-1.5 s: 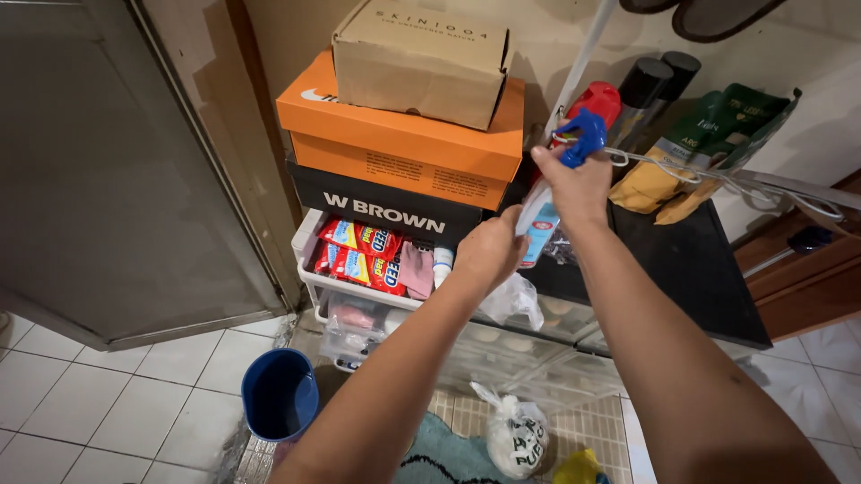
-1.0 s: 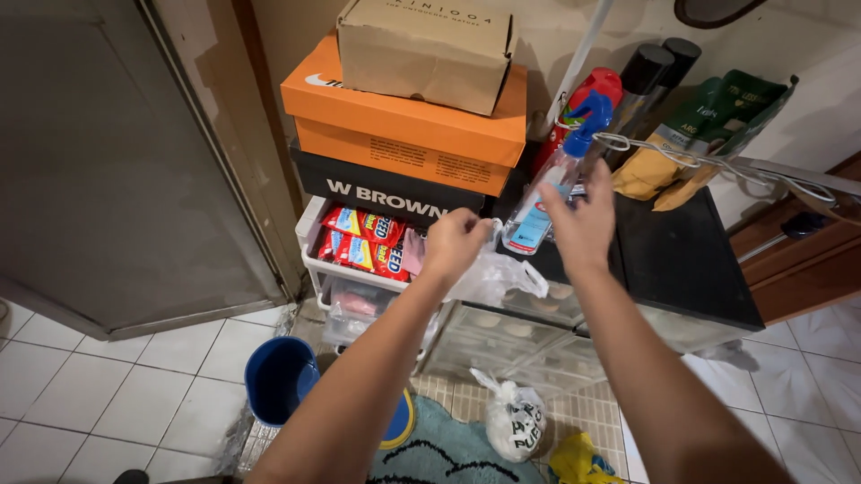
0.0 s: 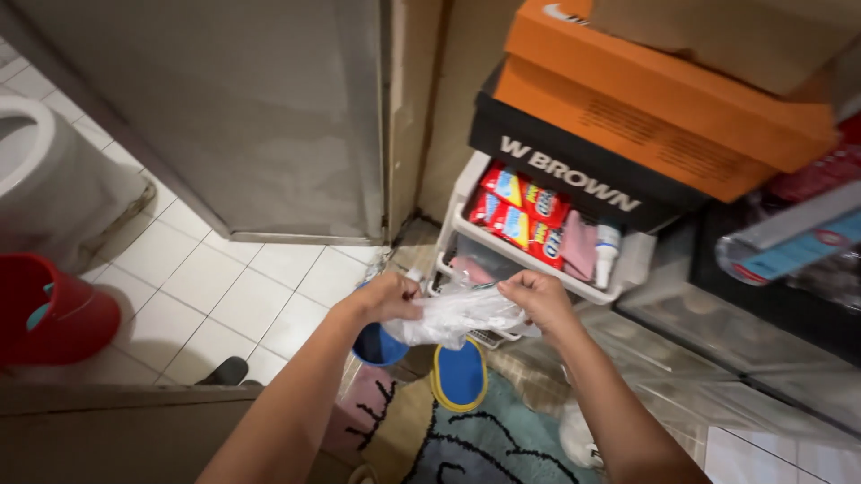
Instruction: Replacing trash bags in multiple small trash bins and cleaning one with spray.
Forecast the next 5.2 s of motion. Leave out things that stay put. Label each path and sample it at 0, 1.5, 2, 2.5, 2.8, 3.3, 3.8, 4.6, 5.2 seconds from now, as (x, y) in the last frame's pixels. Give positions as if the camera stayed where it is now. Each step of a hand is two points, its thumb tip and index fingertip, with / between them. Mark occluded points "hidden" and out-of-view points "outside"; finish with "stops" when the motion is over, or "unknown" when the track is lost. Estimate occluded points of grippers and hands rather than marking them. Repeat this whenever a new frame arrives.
clear plastic trash bag: (455, 315) (386, 294) (352, 287) (382, 276) (382, 268) (372, 235) (396, 278) (386, 317) (386, 326)
left hand: (416, 319)/(413, 307) (368, 272)/(371, 261) (384, 299)/(395, 298) (354, 384)/(369, 375) (339, 354)/(337, 267) (347, 233)/(347, 232) (316, 221)/(321, 229) (332, 291)/(339, 290) (357, 313)/(359, 290)
right hand: (501, 285)/(505, 292) (405, 297)/(402, 300) (391, 263)/(382, 277) (395, 220)/(398, 211) (359, 236)/(385, 199) (366, 253)/(361, 246) (378, 275)/(375, 271) (367, 328)/(375, 318) (382, 324)/(369, 309)

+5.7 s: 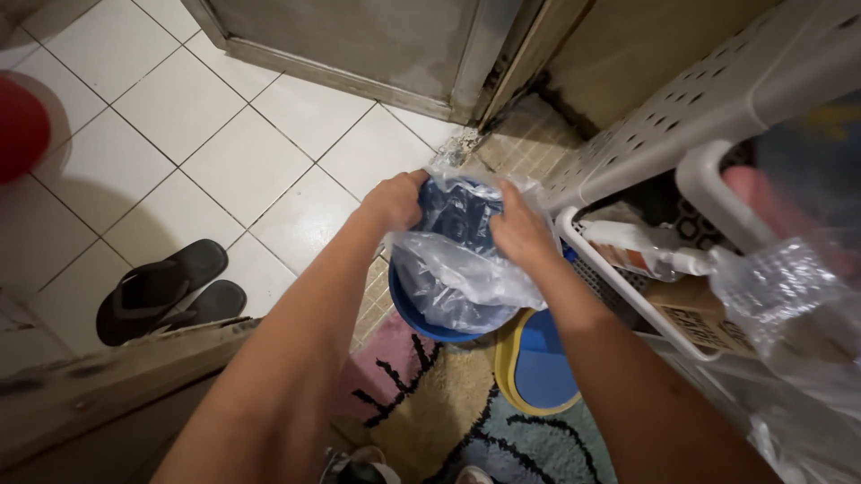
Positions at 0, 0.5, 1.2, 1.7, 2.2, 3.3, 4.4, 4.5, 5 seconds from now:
clear plastic trash bag: (464, 258) (454, 266) (446, 256) (447, 266) (451, 261) (446, 255) (451, 270) (451, 269) (441, 266)
left hand: (412, 210)/(425, 178) (386, 216)/(385, 223) (404, 287)/(356, 242) (387, 317)/(379, 317) (379, 267)/(379, 250) (449, 260)/(446, 259) (437, 274)/(443, 265) (444, 278)/(443, 273) (443, 273)/(437, 259)
right hand: (497, 219)/(506, 178) (520, 208)/(508, 217) (443, 344)/(449, 329) (456, 363)/(468, 357) (514, 298)/(520, 284) (471, 240)/(465, 210) (483, 268)/(501, 217) (486, 280)/(497, 225) (483, 287)/(506, 215)

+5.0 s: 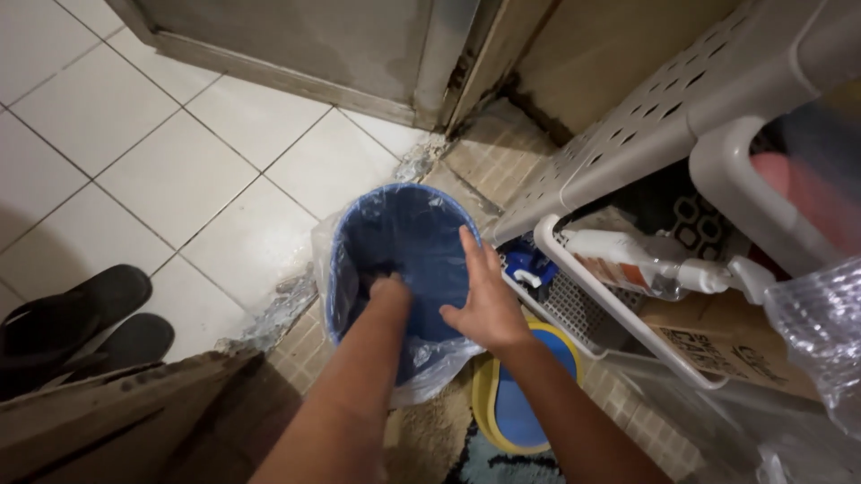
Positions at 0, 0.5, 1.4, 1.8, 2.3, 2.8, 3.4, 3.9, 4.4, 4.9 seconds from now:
clear plastic trash bag: (404, 285) (402, 291) (405, 271) (405, 271) (405, 271) (405, 271) (405, 271) (405, 271) (414, 389) (411, 394)
blue bin lid with yellow rim: (525, 390) (525, 390) (525, 390) (538, 387) (548, 422) (509, 396) (416, 290) (420, 286) (417, 283) (424, 286)
left hand: (407, 292)/(400, 277) (362, 275)/(352, 220) (541, 375)/(540, 365) (511, 399)/(485, 367) (542, 457)/(492, 398) outside/(389, 392) (358, 303)/(319, 246) (353, 289)/(338, 254) (348, 291)/(340, 255) (354, 295)/(335, 266)
right hand: (444, 312)/(468, 223) (382, 380)/(396, 312) (561, 380)/(573, 366) (568, 391)/(597, 385) (596, 405)/(587, 421) (592, 397)/(587, 392) (494, 279)/(493, 280) (485, 281)/(487, 252) (486, 279)/(478, 260) (493, 295)/(481, 283)

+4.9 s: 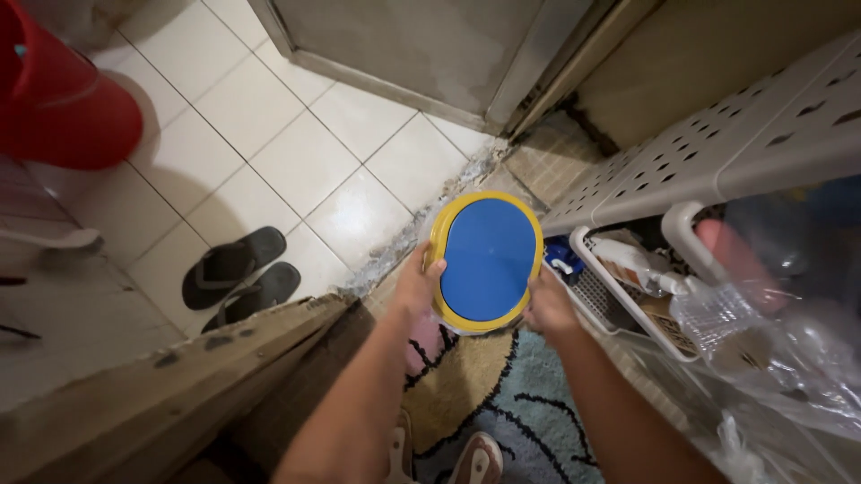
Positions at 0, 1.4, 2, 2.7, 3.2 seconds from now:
clear plastic trash bag: (464, 331) (489, 221) (515, 196) (519, 187) (523, 176)
small blue trash bin: hidden (499, 208) (522, 186) (520, 174) (529, 175)
blue bin lid with yellow rim: (487, 261) (546, 152) (576, 127) (585, 125) (589, 128)
left hand: (443, 262)/(428, 242) (500, 149)/(500, 131) (532, 117)/(533, 100) (527, 147)/(518, 130) (525, 157)/(506, 153)
right hand: (530, 271)/(522, 262) (538, 213)/(543, 208) (567, 191)/(566, 193) (558, 187)/(585, 187) (543, 212)/(558, 205)

